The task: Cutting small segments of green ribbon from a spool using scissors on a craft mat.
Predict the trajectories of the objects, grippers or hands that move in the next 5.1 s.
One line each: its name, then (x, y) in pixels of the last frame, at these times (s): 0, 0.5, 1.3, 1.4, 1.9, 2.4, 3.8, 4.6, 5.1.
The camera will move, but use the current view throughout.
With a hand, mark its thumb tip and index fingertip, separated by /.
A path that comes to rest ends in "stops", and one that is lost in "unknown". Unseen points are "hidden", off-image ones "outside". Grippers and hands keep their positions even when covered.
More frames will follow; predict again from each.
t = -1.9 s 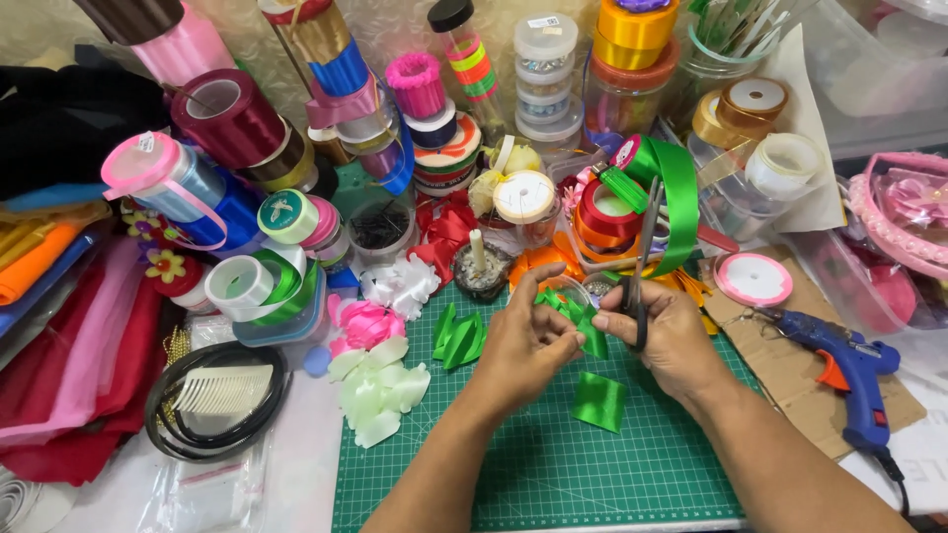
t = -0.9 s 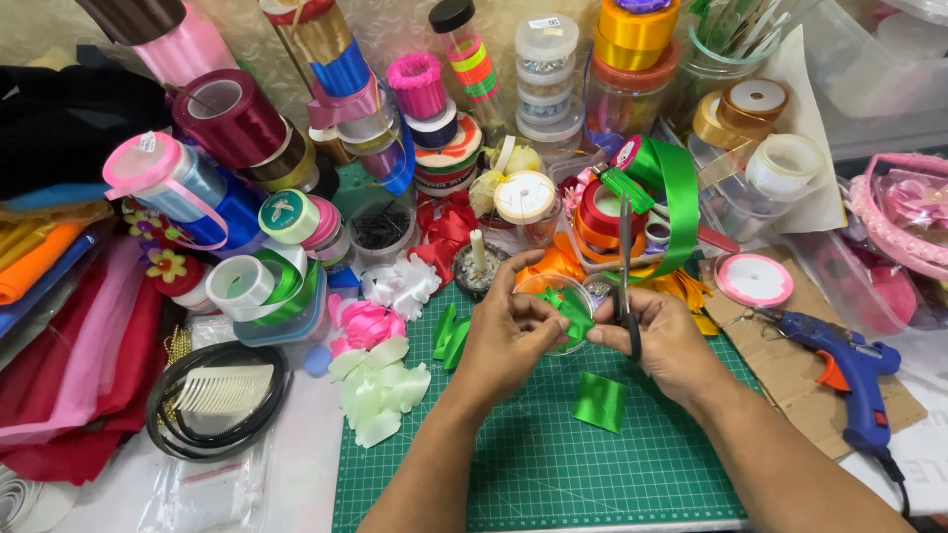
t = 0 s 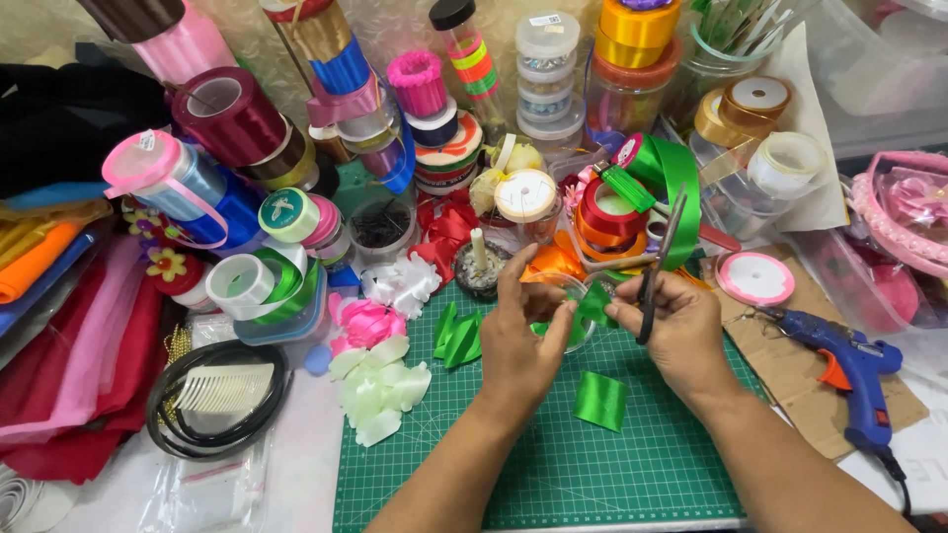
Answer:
black-handled scissors: (658, 266) (593, 346) (673, 253) (673, 253) (672, 253) (577, 323) (569, 339) stops
green ribbon piece: (592, 302) (587, 295) (591, 303) (591, 303) (590, 301) (506, 256) stops
left hand: (574, 309)/(536, 247) (594, 320)/(533, 270) (584, 312)/(542, 280) (585, 311)/(563, 309) (596, 315)/(589, 291) (516, 277)/(497, 251) (522, 279)/(505, 256) (523, 278)/(505, 253) (506, 269)/(453, 233)
right hand: (603, 308)/(617, 289) (593, 320)/(603, 314) (603, 305)/(615, 283) (604, 304)/(615, 283) (604, 304)/(614, 285) (565, 378)/(555, 355) (554, 385)/(574, 385) (558, 379)/(575, 383) (559, 379)/(576, 384)

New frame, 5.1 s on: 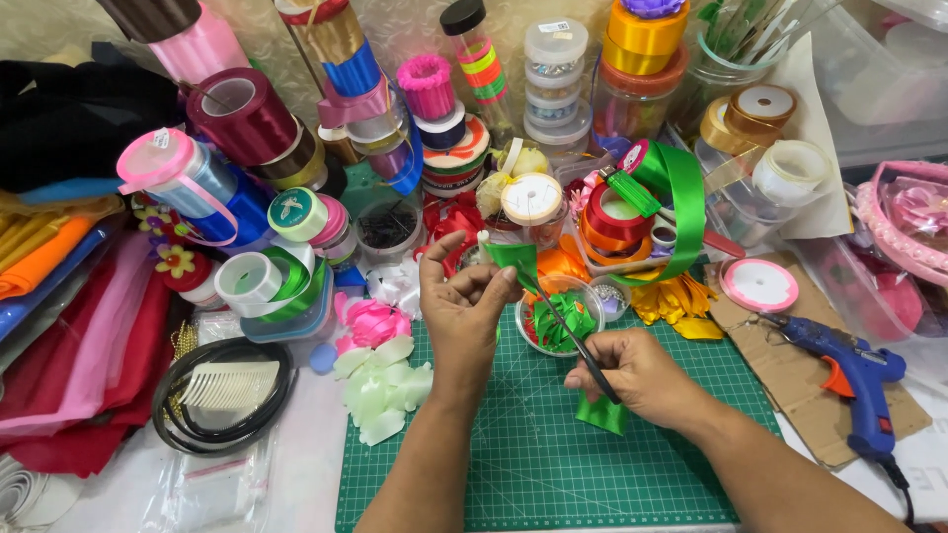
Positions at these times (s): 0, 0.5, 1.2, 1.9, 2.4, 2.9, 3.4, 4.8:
green ribbon piece: (515, 262) (522, 268) (522, 269) (522, 275) (537, 284) (534, 283) (534, 284) (535, 293)
left hand: (513, 270)/(460, 234) (521, 279)/(463, 233) (522, 279)/(468, 236) (513, 274)/(463, 234) (530, 287)/(483, 238) stops

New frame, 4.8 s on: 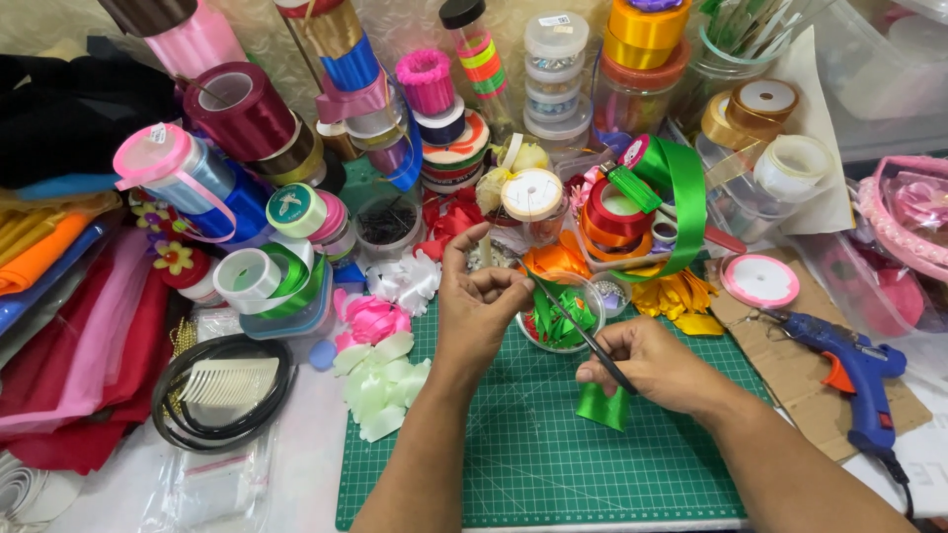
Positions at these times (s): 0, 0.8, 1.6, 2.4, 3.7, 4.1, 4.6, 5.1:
black-handled scissors: (585, 336) (588, 331) (596, 303) (618, 282) (673, 257) (705, 250) (678, 260) (654, 282)
green ribbon piece: (536, 289) (536, 288) (470, 314) hidden hidden hidden hidden hidden
green ribbon square: (601, 406) (601, 406) (601, 406) (617, 416) (598, 321) (608, 305) (591, 310) (581, 313)
left hand: (530, 285)/(486, 230) (540, 294)/(502, 234) (467, 286)/(444, 233) (588, 405)/(612, 397) (596, 349)/(581, 327) (593, 322)/(567, 298) (620, 334)/(596, 289) (606, 326)/(586, 273)
right hand: (573, 378)/(593, 382) (578, 376)/(599, 381) (585, 345)/(601, 356) (601, 323)/(616, 333) (620, 315)/(627, 298) (631, 300)/(639, 284) (612, 312)/(620, 298) (598, 324)/(609, 304)

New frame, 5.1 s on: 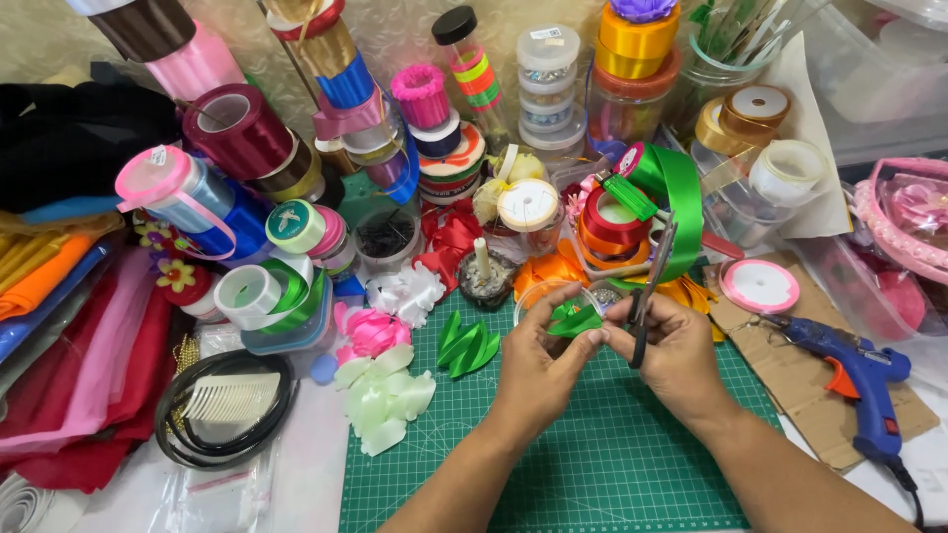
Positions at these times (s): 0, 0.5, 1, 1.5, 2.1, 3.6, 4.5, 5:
black-handled scissors: (650, 289) (658, 309) (671, 279) (642, 324) (655, 292) (688, 268) (703, 274) (704, 273)
green ribbon square: (578, 321) (581, 322) (588, 327) (580, 331) (586, 332) (593, 328) stops
left hand: (602, 335)/(581, 282) (594, 331)/(580, 283) (587, 327)/(577, 313) (598, 342)/(593, 320) (592, 340)/(591, 283) (573, 315)/(549, 274) (607, 343)/(562, 284) (613, 351)/(566, 285)
right hand: (596, 331)/(606, 311) (599, 329)/(611, 306) (606, 324)/(617, 304) (604, 328)/(612, 311) (599, 330)/(608, 308) (611, 320)/(623, 309) (616, 317)/(632, 307) (618, 315)/(634, 305)

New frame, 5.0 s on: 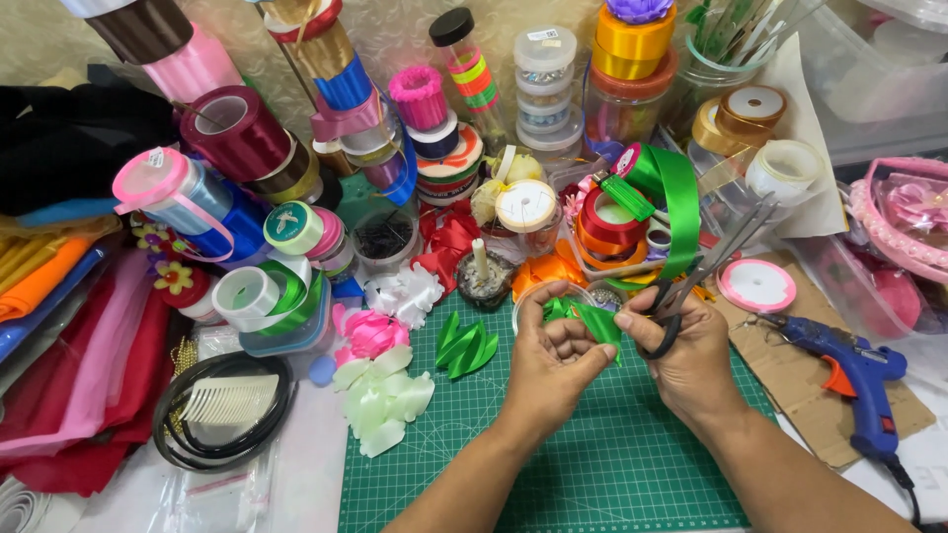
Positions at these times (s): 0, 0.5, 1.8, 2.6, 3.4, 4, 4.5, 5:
black-handled scissors: (701, 272) (702, 269) (580, 334) stops
green ribbon square: (595, 323) (595, 323) (516, 281) (511, 278) (517, 275) (528, 280) stops
left hand: (610, 351)/(563, 285) (613, 349)/(568, 285) (539, 299)/(480, 254) (531, 299)/(476, 250) (518, 286)/(461, 247) (525, 291)/(471, 251) (525, 291)/(474, 249) (517, 287)/(467, 246)
right hand: (616, 315)/(631, 304) (619, 313)/(634, 303) (573, 382)/(594, 369) (573, 371)/(596, 371) stops

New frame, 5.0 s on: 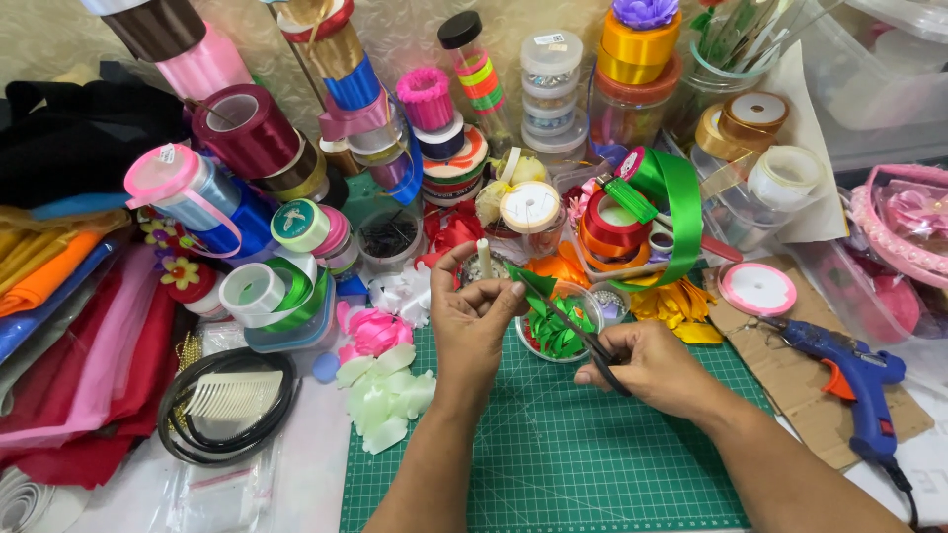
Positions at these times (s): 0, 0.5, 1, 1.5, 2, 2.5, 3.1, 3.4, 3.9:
black-handled scissors: (585, 335) (585, 335) (584, 327) (583, 326) (592, 336) (600, 335) (646, 343) (588, 393) (572, 404)
green ribbon square: (530, 283) (533, 287) (531, 287) (529, 287) (531, 296) (531, 302) (497, 292) (477, 332) hidden
left hand: (522, 287)/(473, 246) (528, 292)/(481, 247) (525, 289)/(471, 242) (522, 289)/(470, 239) (527, 296)/(485, 246) (531, 304)/(496, 252) (483, 283)/(468, 254) (454, 325)/(468, 318) (523, 315)/(507, 293)
right hand: (579, 375)/(595, 377) (579, 376)/(598, 378) (582, 362)/(609, 366) (584, 361)/(608, 363) (588, 371)/(615, 375) (599, 377)/(630, 380) (665, 373)/(662, 380) (639, 410)/(641, 401) (636, 408)/(624, 405)

